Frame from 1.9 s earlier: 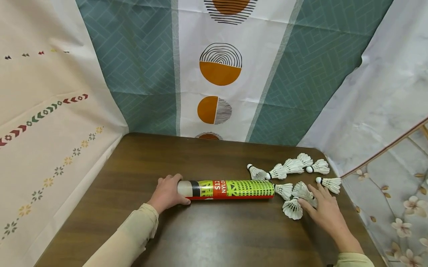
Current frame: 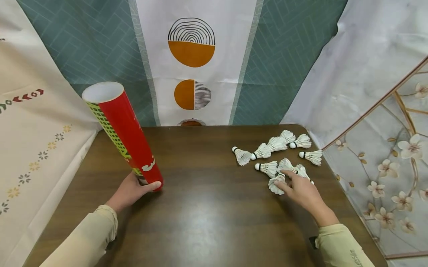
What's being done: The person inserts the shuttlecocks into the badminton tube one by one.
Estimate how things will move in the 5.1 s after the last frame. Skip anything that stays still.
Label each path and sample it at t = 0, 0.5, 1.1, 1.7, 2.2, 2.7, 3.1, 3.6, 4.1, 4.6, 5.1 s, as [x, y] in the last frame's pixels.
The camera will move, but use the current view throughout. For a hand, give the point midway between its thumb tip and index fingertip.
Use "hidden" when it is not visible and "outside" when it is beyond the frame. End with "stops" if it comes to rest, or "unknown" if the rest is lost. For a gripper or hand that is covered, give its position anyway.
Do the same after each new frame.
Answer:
red and green shuttlecock tube: [128, 137] [128, 136] [147, 125] [167, 157] [175, 165] [174, 167] [172, 171] [170, 173] stops
white feather shuttlecock: [277, 184] [283, 180] [279, 176] [269, 154] [234, 153] hidden hidden hidden hidden hidden hidden
white feather shuttlecock: [267, 168] [267, 168] [267, 168] [267, 168] [267, 168] [267, 168] [267, 168] [267, 168] [259, 178] [256, 177] [243, 173]
left hand: [152, 176] [138, 146] [151, 137] [170, 157] [180, 164] [179, 167] [178, 170] [176, 174] stops
right hand: [277, 178] [285, 176] [286, 175] [277, 155] [235, 156] [222, 168] [243, 166] [265, 169] [263, 171] [262, 172] [249, 168]

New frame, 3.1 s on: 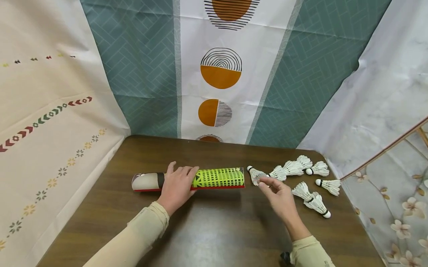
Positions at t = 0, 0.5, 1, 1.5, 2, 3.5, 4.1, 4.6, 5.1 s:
white feather shuttlecock: [278, 190] [278, 190] [274, 193] [271, 192] [259, 185] [250, 186] hidden hidden hidden
right hand: [257, 182] [279, 189] [277, 191] [276, 191] [263, 185] [247, 187] [240, 189] [243, 189] [259, 182]

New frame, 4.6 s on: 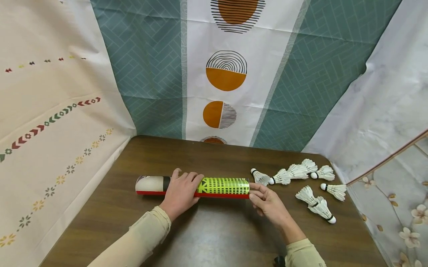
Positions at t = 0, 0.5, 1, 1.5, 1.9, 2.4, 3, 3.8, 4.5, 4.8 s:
right hand: [246, 191] [262, 184] [262, 183] [261, 181] [258, 179] stops

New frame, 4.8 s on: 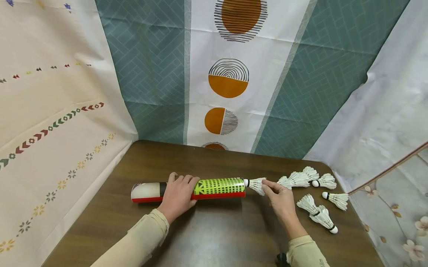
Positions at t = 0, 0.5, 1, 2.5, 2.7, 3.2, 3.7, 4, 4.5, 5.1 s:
white feather shuttlecock: [285, 182] [285, 182] [285, 182] [285, 182] [285, 182] [282, 184] [280, 186] [278, 187] [272, 192] [262, 195]
right hand: [260, 184] [252, 188] [249, 191] [247, 191] [252, 190] [285, 180] [286, 182] [283, 186] [277, 189] [267, 192]

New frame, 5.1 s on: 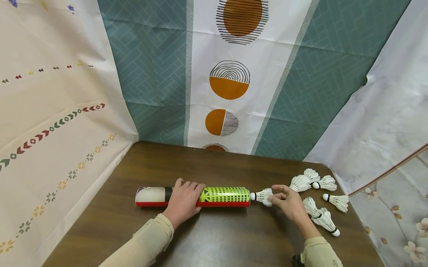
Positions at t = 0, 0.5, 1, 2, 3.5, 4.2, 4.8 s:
right hand: [268, 193] [260, 195] [257, 195] [253, 197] [250, 198] stops

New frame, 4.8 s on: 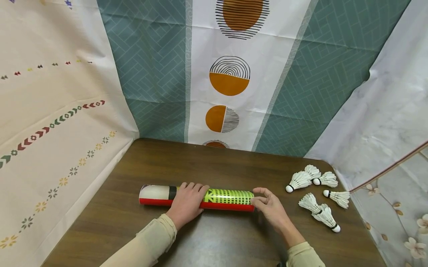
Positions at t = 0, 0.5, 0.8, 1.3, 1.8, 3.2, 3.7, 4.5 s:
white feather shuttlecock: [326, 217] [326, 217] [329, 217] [334, 217] [326, 227] [266, 193] [256, 195] [254, 197]
right hand: [250, 196] [283, 193] [316, 198] [332, 207] [317, 214] [275, 194] [258, 197] [253, 200]

